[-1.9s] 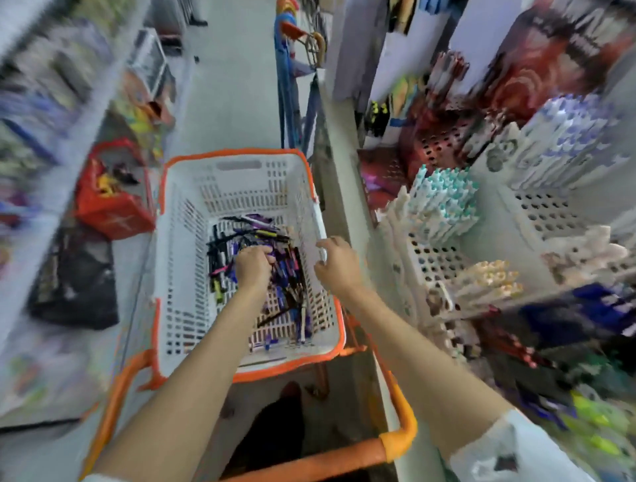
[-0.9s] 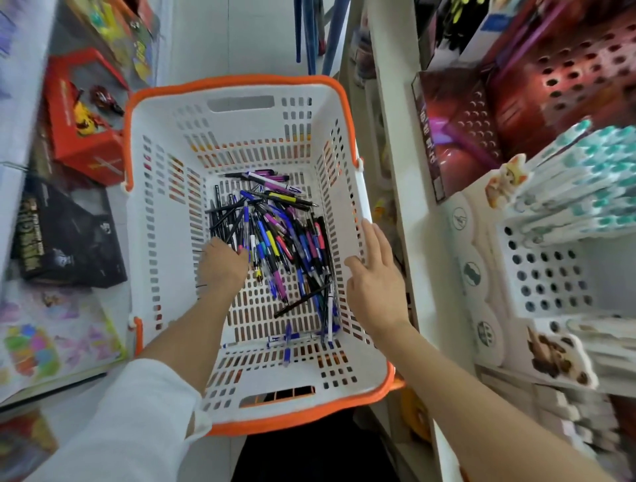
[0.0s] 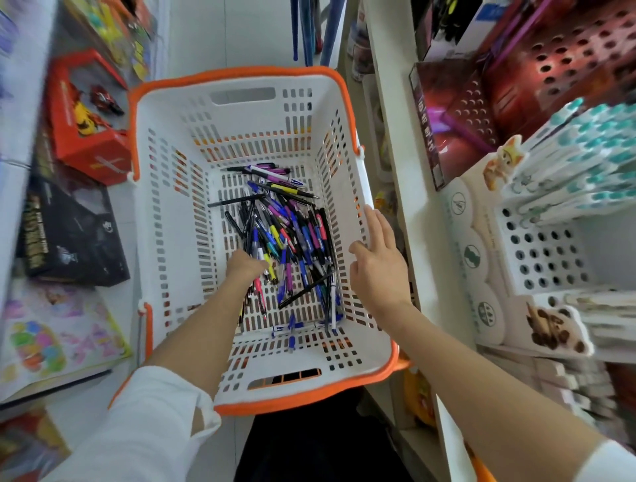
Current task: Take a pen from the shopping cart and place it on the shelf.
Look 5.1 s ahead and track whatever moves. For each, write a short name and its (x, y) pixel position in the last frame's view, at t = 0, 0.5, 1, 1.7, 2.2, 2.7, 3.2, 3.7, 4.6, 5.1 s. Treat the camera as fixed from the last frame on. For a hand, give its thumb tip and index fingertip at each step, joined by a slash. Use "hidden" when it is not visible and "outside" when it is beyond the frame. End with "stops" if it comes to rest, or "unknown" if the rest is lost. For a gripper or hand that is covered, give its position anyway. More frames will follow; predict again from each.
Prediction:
bunch of assorted pens: (252, 270) (253, 241) (274, 226) (283, 260) (287, 259) (326, 224) outside outside hidden hidden
black pen: hidden hidden hidden hidden hidden (365, 216) outside hidden hidden hidden
black and white pen: hidden hidden hidden (303, 262) (313, 255) (351, 224) outside outside hidden hidden
blue pen: hidden hidden (268, 221) (271, 258) (267, 260) (308, 226) outside outside hidden hidden
black and pink pen: hidden (275, 270) (269, 243) (255, 266) (259, 280) (296, 228) outside outside hidden hidden
left hand: (266, 264)/(254, 264) (261, 218)/(260, 221) (308, 236)/(311, 231) (307, 266)/(322, 242) (293, 253)/(331, 260) (354, 237)/(373, 240) outside outside unknown
right hand: (359, 264)/(358, 266) (357, 244)/(354, 216) (331, 233)/(288, 239) (305, 230)/(297, 205) (308, 224)/(303, 200) (356, 192)/(351, 162) unknown

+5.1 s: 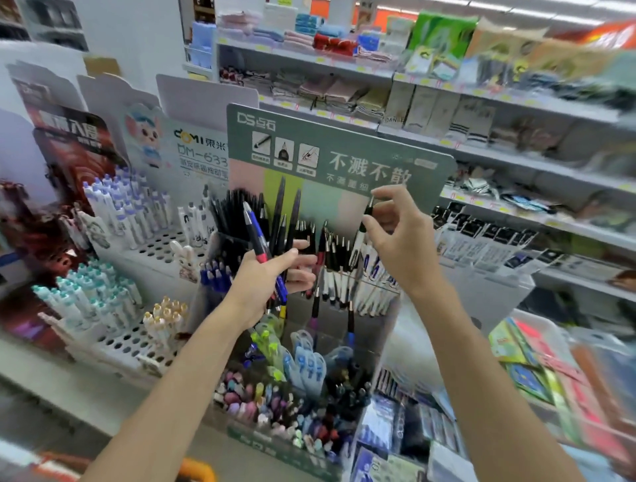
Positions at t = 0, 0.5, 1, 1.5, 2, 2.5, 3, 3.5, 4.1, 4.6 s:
bunch of assorted pens: (275, 244) (289, 255) (244, 255) (193, 255) (216, 246) (196, 256) (214, 243) (212, 244) (234, 243) hidden
black and white pen: (362, 231) (361, 269) hidden hidden hidden hidden hidden hidden hidden hidden
black pen: hidden (304, 238) (280, 220) (240, 213) hidden hidden hidden hidden hidden hidden
black pen: (276, 221) (290, 231) (249, 224) (192, 225) (221, 215) (251, 199) hidden hidden hidden hidden
black and yellow pen: hidden hidden hidden hidden hidden hidden (227, 225) (273, 222) hidden hidden
blue pen: (266, 253) (279, 263) (239, 260) (187, 261) (215, 251) (189, 254) (213, 243) (211, 244) (236, 233) (268, 222)
black and pink pen: (262, 258) (274, 268) (233, 264) (180, 264) (207, 253) (187, 261) (208, 247) (213, 251) (230, 248) (188, 245)
left hand: (293, 252)/(307, 247) (307, 263)/(321, 259) (265, 253)/(282, 251) (214, 250)/(231, 244) (242, 244)/(258, 244) (217, 246)/(233, 235) (239, 237)/(253, 241) (239, 239)/(250, 247) (259, 235)/(271, 255) (216, 239)/(214, 243)
right hand: (368, 217)/(373, 200) (365, 239)/(362, 236) (291, 189)/(293, 170) (241, 205)/(239, 191) (216, 194)/(219, 168) (246, 184)/(251, 159) (224, 208)/(224, 183) (275, 196)/(277, 187) (242, 199)/(233, 186) (284, 189)/(286, 177)

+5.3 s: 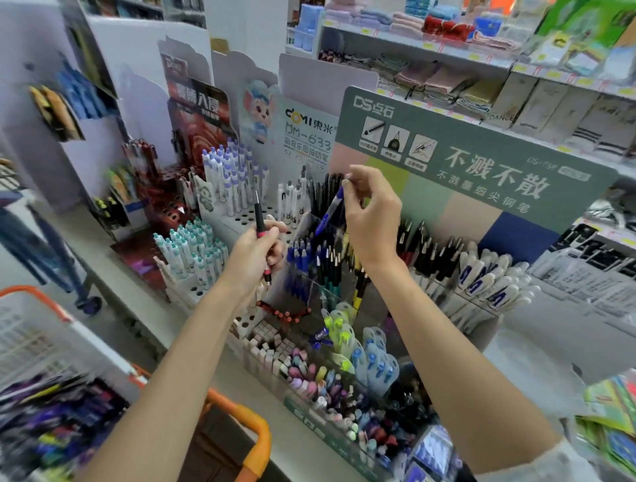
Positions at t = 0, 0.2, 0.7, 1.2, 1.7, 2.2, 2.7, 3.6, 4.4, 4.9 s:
blue pen: (330, 211) (310, 244) hidden hidden hidden hidden hidden hidden hidden hidden
black and pink pen: (262, 237) (272, 236) (318, 237) (414, 220) hidden hidden hidden hidden hidden hidden
bunch of assorted pens: hidden hidden hidden hidden hidden hidden hidden hidden (54, 477) outside
left hand: (275, 230)/(289, 232) (285, 229)/(299, 231) (328, 233)/(337, 242) (333, 231)/(348, 226) (298, 236)/(304, 245) (40, 390)/(56, 393) (23, 478)/(35, 480) (60, 439)/(7, 472) (60, 454)/(60, 473) (54, 456)/(65, 458)
right hand: (349, 184)/(350, 171) (320, 221)/(318, 217) (334, 200)/(334, 176) (430, 185)/(436, 175) (368, 206)/(361, 195) (138, 355)/(128, 360) (137, 389)/(114, 373) (136, 398)/(118, 391) (135, 395)/(128, 396) (139, 398)/(122, 389)

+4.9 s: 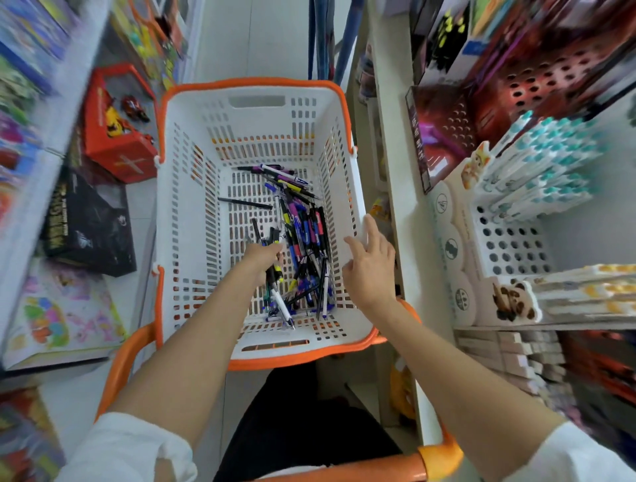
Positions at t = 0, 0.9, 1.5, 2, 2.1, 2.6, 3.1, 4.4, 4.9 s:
bunch of assorted pens: (270, 268) (285, 195) (280, 191) (282, 208) (281, 208) (286, 211) (264, 189) (267, 190) (308, 178)
black pen: hidden (277, 162) (284, 164) (280, 174) (278, 177) (288, 174) (291, 169) (291, 188) (332, 197)
black and blue pen: hidden hidden (271, 187) (269, 204) (268, 204) (276, 208) (250, 185) (282, 141) (323, 162)
black and yellow pen: hidden (290, 169) (297, 178) (305, 197) (304, 200) (308, 206) (273, 174) (268, 169) (315, 167)
black and yellow pen: hidden hidden (288, 189) (292, 204) (290, 208) (295, 212) (265, 181) (264, 178) (309, 173)
black and teal pen: hidden hidden (262, 195) (257, 210) (257, 213) (263, 215) (244, 191) (245, 193) (286, 181)
left hand: (283, 248)/(286, 254) (295, 185)/(294, 192) (300, 195)/(304, 195) (302, 216)/(314, 200) (302, 219)/(313, 200) (308, 223)/(319, 211) (280, 177)/(283, 177) (288, 181)/(293, 176) (332, 182)/(337, 177)
right hand: (356, 265)/(350, 246) (336, 219)/(300, 219) (320, 157)/(299, 169) (298, 175)/(291, 161) (298, 176)/(291, 163) (295, 146)/(298, 156) (304, 178)/(299, 161) (311, 155)/(305, 138) (374, 144)/(365, 145)

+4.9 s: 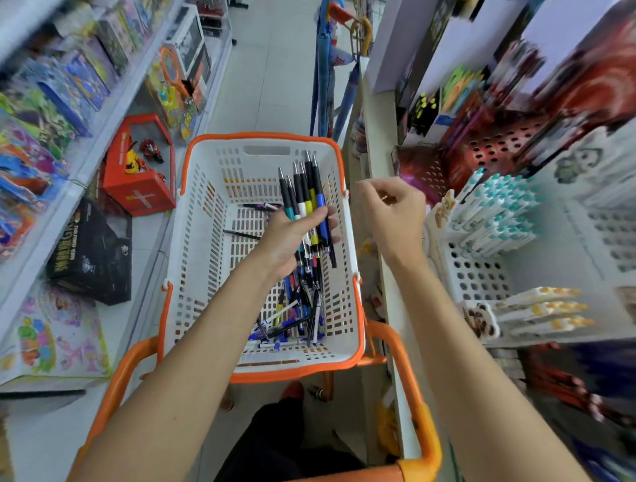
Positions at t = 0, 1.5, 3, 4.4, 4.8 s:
bunch of assorted pens: (307, 211) outside outside outside outside
black pen: (326, 227) outside outside hidden hidden
black and yellow pen: (313, 202) outside outside outside hidden
black and yellow pen: (308, 207) outside outside outside outside
black and teal pen: (289, 212) outside outside outside outside
left hand: (327, 214)/(331, 211) outside outside outside outside

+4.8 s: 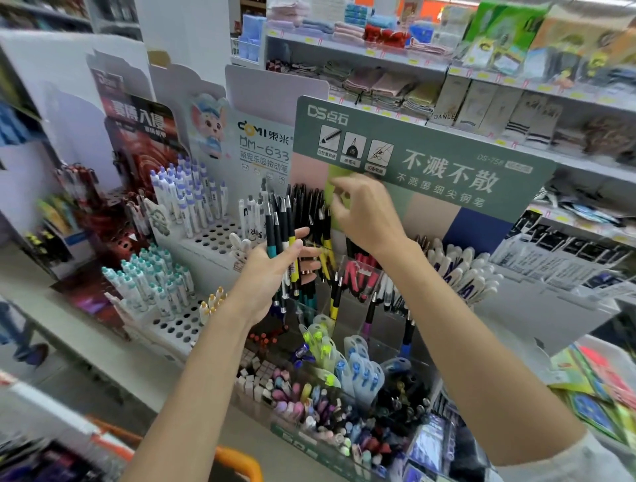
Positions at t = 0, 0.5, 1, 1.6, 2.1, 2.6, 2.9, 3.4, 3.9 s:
bunch of assorted pens: (282, 244) (277, 241) (281, 242) (342, 243) (347, 268) hidden hidden hidden hidden
black and yellow pen: (292, 244) (343, 193) hidden hidden hidden hidden hidden hidden hidden
black and white pen: hidden (283, 239) (290, 232) (431, 213) (415, 267) hidden hidden hidden hidden
black and white pen: hidden hidden hidden hidden (352, 269) (390, 252) (427, 212) (438, 225) (401, 267)
black and teal pen: (271, 249) (272, 248) (276, 245) (341, 244) (344, 270) (357, 255) (318, 246) (348, 248) (349, 248)
left hand: (300, 243)/(309, 232) (297, 239)/(307, 231) (298, 243)/(317, 236) (362, 232)/(374, 230) (363, 272)/(387, 257) (380, 245)/(400, 238) (334, 240)/(344, 240) (356, 244)/(372, 233) (353, 253)/(370, 247)
right hand: (336, 195)/(330, 191) (350, 170)/(362, 152) (338, 198)/(330, 188) (446, 190)/(455, 168) (415, 244)/(411, 243) (407, 212)/(416, 193) (458, 174)/(465, 167) (455, 191)/(459, 184) (405, 233)/(418, 257)

